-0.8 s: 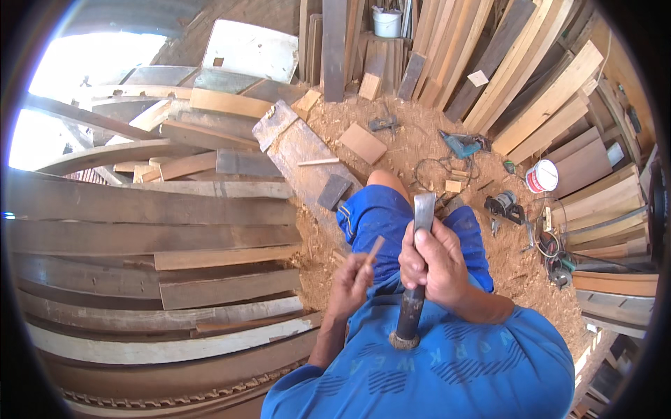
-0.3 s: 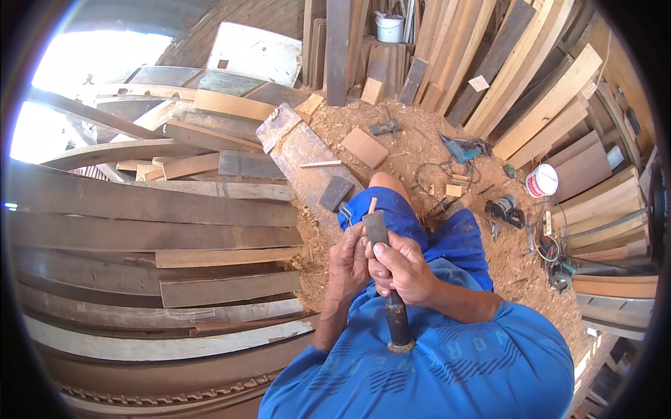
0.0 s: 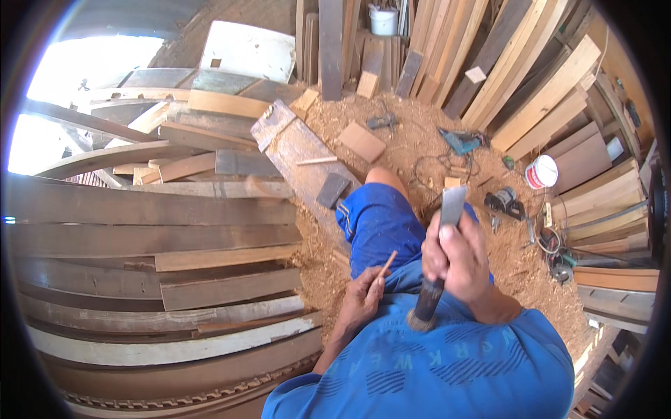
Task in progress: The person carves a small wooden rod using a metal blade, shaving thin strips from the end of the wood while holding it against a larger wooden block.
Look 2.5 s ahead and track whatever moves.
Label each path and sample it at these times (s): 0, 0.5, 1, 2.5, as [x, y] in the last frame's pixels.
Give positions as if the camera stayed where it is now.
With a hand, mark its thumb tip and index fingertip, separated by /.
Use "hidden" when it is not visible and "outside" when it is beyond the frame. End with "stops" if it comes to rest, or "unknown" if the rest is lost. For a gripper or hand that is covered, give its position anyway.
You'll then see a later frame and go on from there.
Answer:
metal chisel with dark handle: [438, 260] [422, 218] [391, 258] [395, 270]
small thin wooden rod: [385, 268] [388, 229] [358, 182] [370, 233]
left hand: [381, 275]/[387, 269] [382, 241]/[395, 239] [356, 202]/[369, 207] [363, 241]/[372, 246]
right hand: [447, 226]/[435, 235] [399, 200]/[399, 204] [381, 213]/[370, 216] [391, 234]/[384, 241]

